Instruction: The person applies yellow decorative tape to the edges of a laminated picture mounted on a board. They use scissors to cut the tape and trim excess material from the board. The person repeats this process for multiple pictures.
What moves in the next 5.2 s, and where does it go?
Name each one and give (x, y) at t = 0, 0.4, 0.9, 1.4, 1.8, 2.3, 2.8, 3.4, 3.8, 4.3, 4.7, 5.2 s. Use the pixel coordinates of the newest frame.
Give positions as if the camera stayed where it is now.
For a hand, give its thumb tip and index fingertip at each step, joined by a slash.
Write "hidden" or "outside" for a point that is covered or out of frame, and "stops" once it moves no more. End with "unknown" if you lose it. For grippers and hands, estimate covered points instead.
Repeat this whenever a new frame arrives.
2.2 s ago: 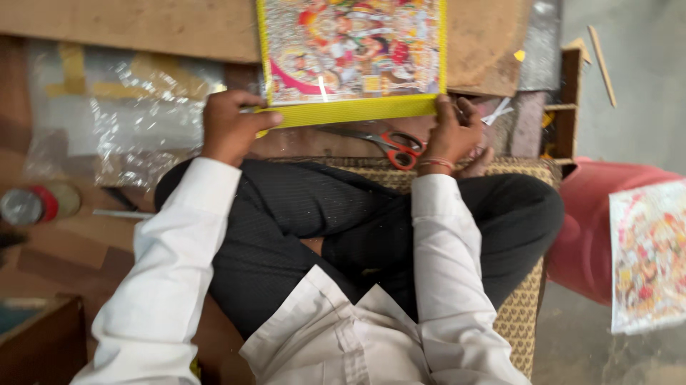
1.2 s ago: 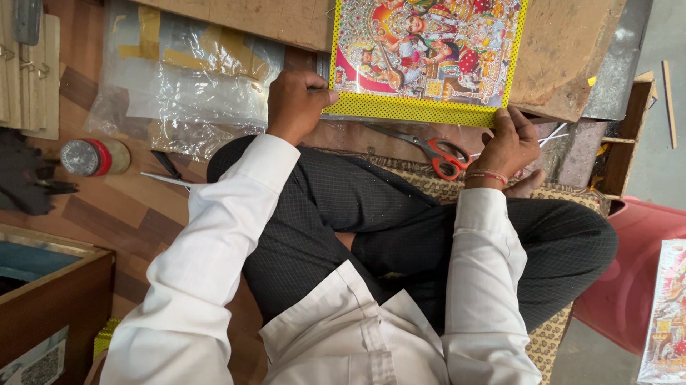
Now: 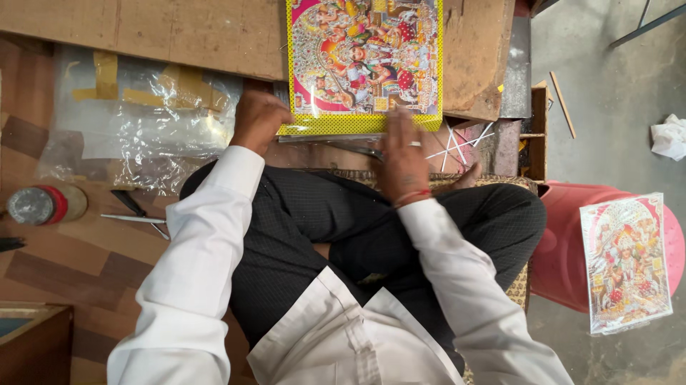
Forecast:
yellow-edged laminated deity picture board: (364, 60) (360, 58) (370, 53) (373, 55) (376, 54) (387, 50) (387, 50) (387, 50) (387, 50) (372, 56) (396, 75) (401, 11)
orange-handled scissors: (367, 153) (367, 153) (374, 152) (374, 151) (362, 165) (348, 202) (329, 172) (325, 169) (353, 183) (364, 158) (367, 158) (373, 159)
roll of yellow dotted tape: hidden hidden (288, 127) (287, 126) hidden hidden hidden hidden (255, 49) (217, 41) stops
left hand: (291, 116)/(290, 113) (284, 106)/(279, 108) (301, 101)/(305, 95) (308, 101)/(309, 97) (317, 100)/(315, 100) (324, 105)/(321, 107) (320, 105)/(315, 111) (315, 107)/(313, 110) (267, 56)/(254, 30) (308, 78)/(297, 88) (348, 105)/(347, 103) (356, 55)/outside
right hand: (368, 161)/(387, 118) (413, 127)/(442, 100) (379, 158)/(384, 142) (374, 162)/(388, 136) (379, 172)/(384, 146) (363, 208)/(347, 212) (333, 168)/(330, 184) (323, 176)/(319, 179) (361, 198)/(365, 177) (372, 163)/(372, 160) (410, 119)/(393, 105) (434, 99)/(437, 74)

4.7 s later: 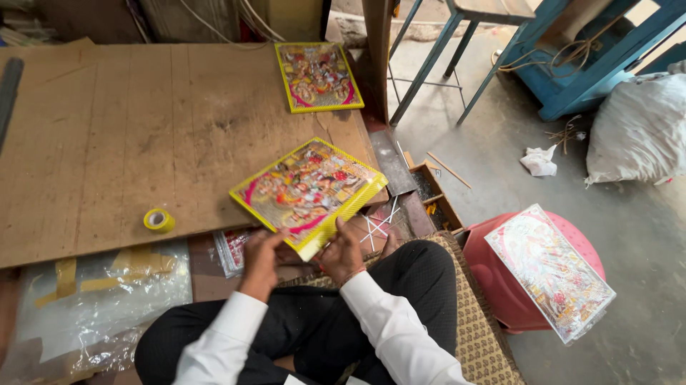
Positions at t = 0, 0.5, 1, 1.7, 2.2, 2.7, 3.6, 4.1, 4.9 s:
yellow-edged laminated deity picture board: (309, 195) (285, 158) (272, 182) (286, 187) (289, 179) stops
left hand: (284, 229)/(284, 228) (272, 192)/(220, 170) (293, 205)/(280, 192) (289, 164)/(278, 163) (295, 160)/(278, 161) (287, 150)/(277, 151) (221, 158)/(219, 168) (217, 166)/(220, 164) (213, 163)/(211, 162)
right hand: (336, 221)/(322, 216) (338, 201)/(333, 185) (307, 168)/(298, 157) (329, 162)/(324, 143) (357, 148)/(358, 156) (330, 168)/(346, 137) (300, 180)/(291, 159) (248, 191)/(229, 172) (340, 157)/(338, 144)

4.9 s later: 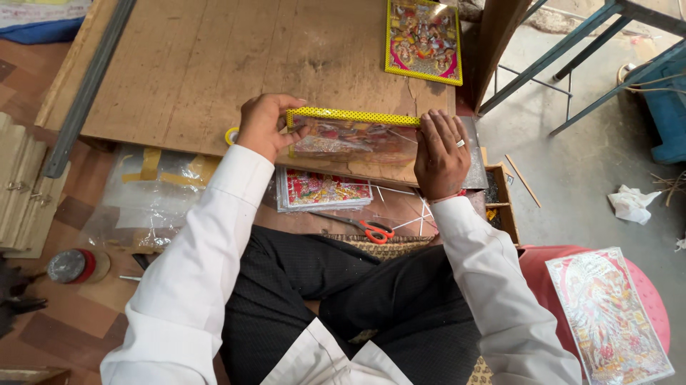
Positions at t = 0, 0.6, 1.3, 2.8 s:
yellow-edged laminated deity picture board: (362, 139) (357, 131) (361, 133) (364, 200)
left hand: (296, 99)/(293, 99) (404, 119)/(407, 116) (304, 108)/(294, 97) (292, 111)/(295, 109)
right hand: (421, 130)/(426, 116) (419, 127)/(419, 115) (417, 121)/(428, 114) (436, 245)/(400, 237)

